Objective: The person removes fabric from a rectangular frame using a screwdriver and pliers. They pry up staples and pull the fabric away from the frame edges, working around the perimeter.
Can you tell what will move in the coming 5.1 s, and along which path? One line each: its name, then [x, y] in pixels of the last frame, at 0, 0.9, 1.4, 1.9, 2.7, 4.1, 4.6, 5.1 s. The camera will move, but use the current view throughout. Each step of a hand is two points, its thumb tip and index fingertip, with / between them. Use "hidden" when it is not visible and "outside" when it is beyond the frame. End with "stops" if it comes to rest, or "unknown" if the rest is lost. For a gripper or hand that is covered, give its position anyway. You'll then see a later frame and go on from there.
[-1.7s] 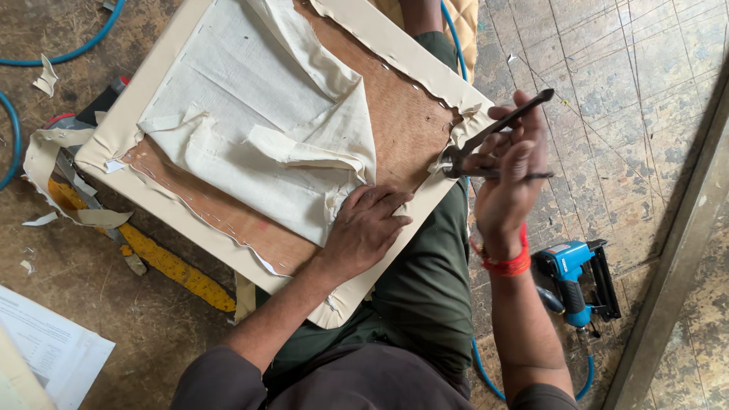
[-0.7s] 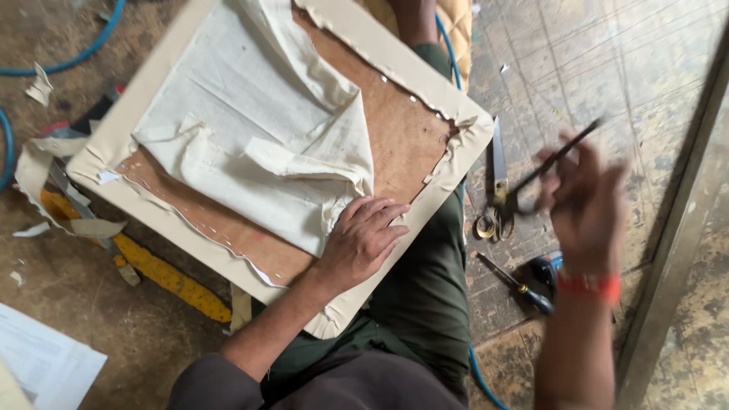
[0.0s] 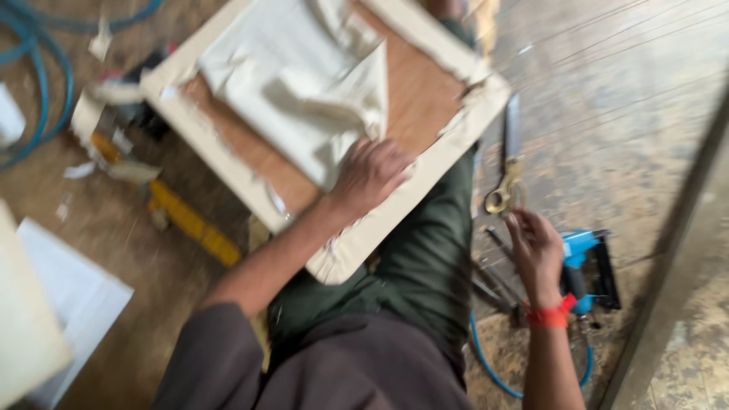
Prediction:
wooden seat panel with cream upholstery: [325, 97] [332, 178] [344, 143] [335, 159] [329, 156] [350, 151] [340, 157] [337, 168]
metal pincer pliers: [496, 292] [484, 333] [536, 248] [467, 207] [436, 169] [499, 320] stops
black and yellow screwdriver: [501, 246] [501, 246] [501, 246] [501, 246] [501, 246] [501, 246] [515, 255] [524, 276]
left hand: [409, 177]/[413, 160] [395, 229]/[388, 223] [412, 240]/[417, 213] [412, 242]/[421, 224] [410, 239]/[417, 220] [456, 198]/[447, 197] [324, 247]/[320, 238] [290, 316]/[301, 321]
right hand: [506, 225]/[512, 215] [489, 327]/[505, 305] [637, 251]/[587, 242] [511, 242]/[516, 200] [459, 139]/[456, 152] [494, 263]/[506, 245] [525, 271]/[527, 258] [510, 231]/[514, 224]

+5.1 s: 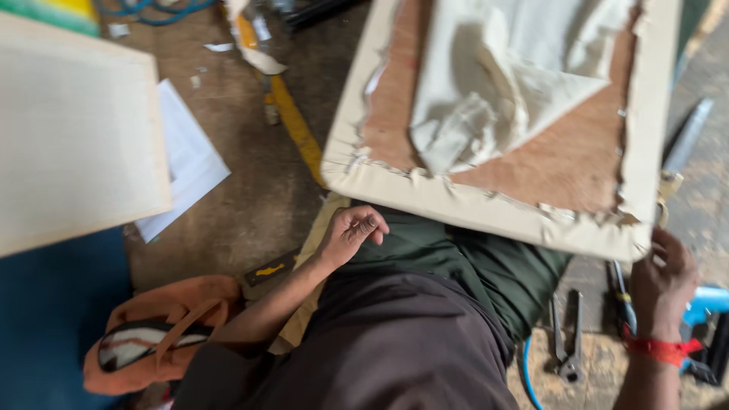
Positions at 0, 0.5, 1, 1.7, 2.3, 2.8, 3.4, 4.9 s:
wooden seat panel with cream upholstery: [507, 85] [520, 84] [515, 77] [530, 138] [539, 131] [529, 145] [513, 135] [496, 141]
black and yellow screwdriver: [624, 298] [612, 295] [617, 258] [545, 304] [566, 331] [542, 303] [540, 244] [524, 273]
left hand: [380, 220]/[384, 229] [359, 153]/[339, 114] [354, 100]/[348, 66] [376, 94]/[369, 83] [455, 217]/[463, 207] [448, 207]/[479, 185] [413, 165]/[407, 130] [412, 166]/[420, 139]
right hand: [641, 247]/[650, 241] [604, 297]/[625, 297] [602, 228]/[598, 216] [529, 291]/[535, 286] [544, 340]/[565, 307] [547, 334]/[548, 296] [559, 259]/[549, 242] [533, 291]/[535, 271]

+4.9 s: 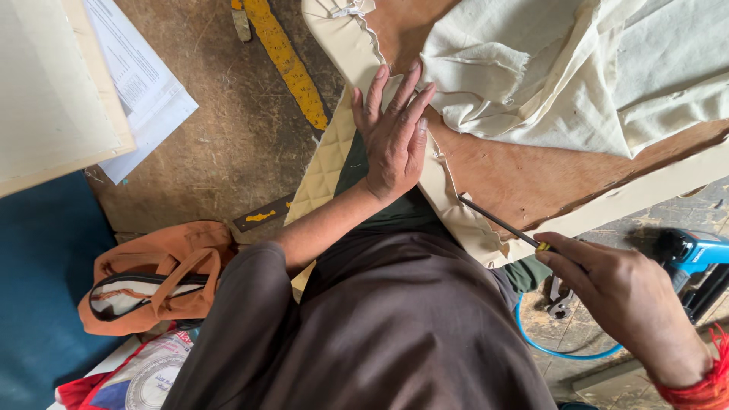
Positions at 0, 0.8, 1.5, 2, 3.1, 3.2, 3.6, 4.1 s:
wooden seat panel with cream upholstery: [530, 80] [534, 76] [534, 73] [536, 72] [541, 76] [540, 76] [543, 67] [539, 94]
black and yellow screwdriver: [540, 246] [531, 249] [520, 219] [497, 241] [508, 233] [508, 229] [499, 245] [508, 269]
left hand: [420, 119]/[432, 84] [420, 119]/[435, 87] [418, 119]/[436, 86] [419, 120]/[439, 85] [441, 136]/[445, 106] [442, 136]/[448, 108] [441, 138]/[441, 106] [358, 18]/[343, 18]
right hand: [546, 263]/[551, 238] [541, 254]/[527, 239] [522, 236]/[513, 212] [509, 247]/[502, 233] [517, 257]/[499, 224] [518, 257]/[500, 221] [506, 268]/[493, 233] [515, 291]/[501, 259]

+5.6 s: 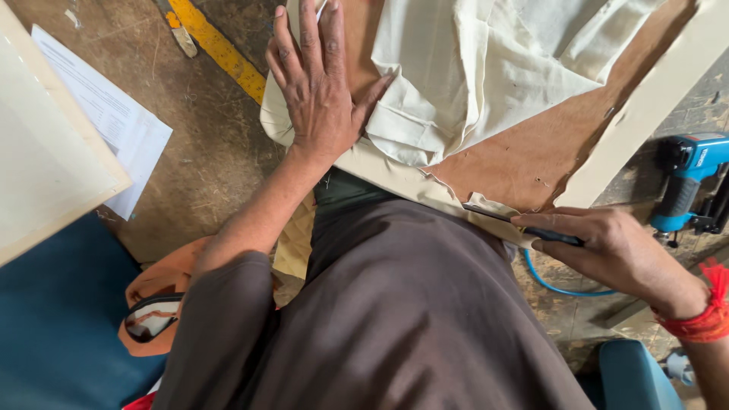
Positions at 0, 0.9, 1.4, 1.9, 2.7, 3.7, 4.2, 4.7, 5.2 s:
black and yellow screwdriver: [524, 228] [520, 234] [521, 227] [517, 226] [524, 223] [499, 213] [533, 243] [529, 231] [507, 224]
left hand: [384, 82]/[328, 15] [383, 86]/[329, 20] [386, 91]/[327, 18] [453, 225]/[453, 138] [457, 213]/[451, 127] [458, 207]/[451, 124] [435, 163]/[449, 135] [440, 163]/[453, 136] [437, 152]/[452, 133]
right hand: [538, 250]/[520, 215] [541, 250]/[520, 228] [533, 250]/[518, 221] [533, 247]/[515, 222] [537, 241]/[520, 213] [545, 242]/[517, 217] [544, 250]/[525, 236] [541, 252]/[530, 221] [518, 230]/[507, 215]

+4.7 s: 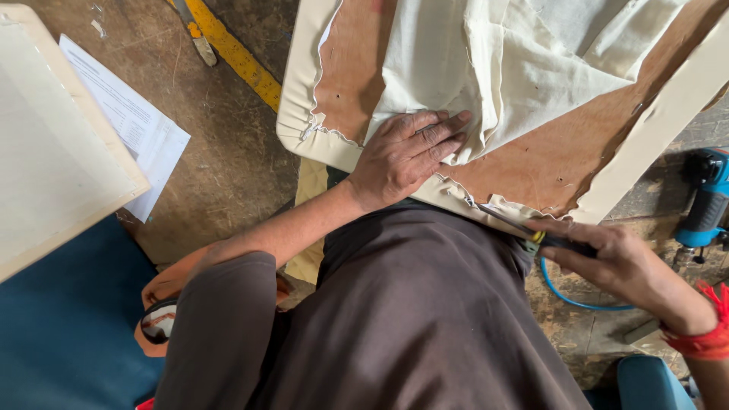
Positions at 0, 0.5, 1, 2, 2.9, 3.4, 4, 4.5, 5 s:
wooden seat panel with cream upholstery: [492, 68] [492, 70] [491, 64] [492, 64] [512, 33] [501, 22] [497, 36] [479, 55] [489, 51]
white cloth: [507, 63] [507, 63] [507, 63] [507, 63] [507, 63] [507, 63] [507, 63] outside [520, 4]
black and yellow screwdriver: [538, 237] [515, 229] [525, 224] [504, 226] [524, 215] [492, 184] [491, 183] [480, 189] [490, 191]
left hand: [448, 166]/[461, 139] [445, 155]/[461, 136] [448, 220]/[465, 131] [446, 226]/[467, 124] [377, 105]/[323, 48] [370, 100]/[279, 12] [420, 160]/[389, 85] [444, 73]/outside [402, 129]/[391, 94]
right hand: [550, 258]/[539, 226] [527, 235]/[516, 220] [551, 237]/[525, 211] [524, 237]/[501, 224] [543, 227]/[528, 210] [513, 189]/[502, 177] [507, 187]/[489, 175] [494, 199]/[478, 181] [507, 198]/[488, 178]

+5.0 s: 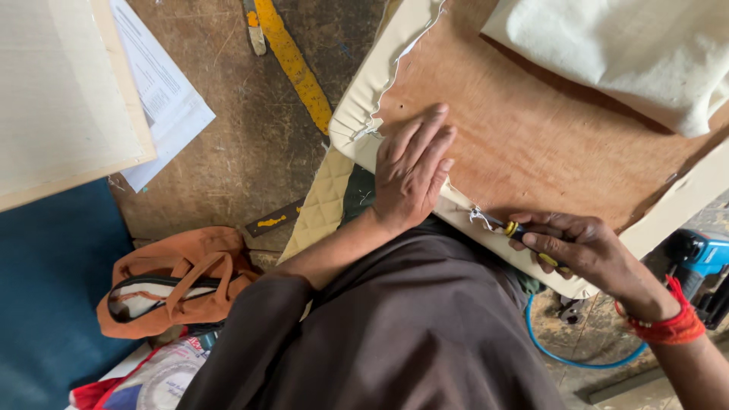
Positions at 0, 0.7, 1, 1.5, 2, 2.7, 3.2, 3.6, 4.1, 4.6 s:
wooden seat panel with cream upholstery: [547, 102] [548, 114] [557, 125] [553, 114] [557, 119] [557, 112] [559, 106] [554, 111] [545, 104] [552, 102]
black and yellow screwdriver: [513, 230] [528, 238] [529, 243] [542, 252] [510, 248] [526, 246] [535, 235] [524, 231] [519, 235] [524, 226]
left hand: [447, 155]/[444, 121] [432, 193]/[424, 123] [455, 236]/[471, 164] [457, 237]/[468, 162] [461, 229]/[459, 153] [465, 224]/[458, 146] [471, 227]/[454, 140] [471, 223]/[454, 141] [472, 219]/[453, 139] [475, 227]/[456, 138]
right hand: [529, 239]/[511, 218] [549, 257]/[530, 240] [537, 262]/[530, 237] [554, 267]/[551, 247] [535, 282]/[530, 246] [543, 255]/[525, 242] [550, 241]/[534, 229] [536, 238]/[521, 220] [531, 256]/[525, 226] [537, 246]/[522, 219]

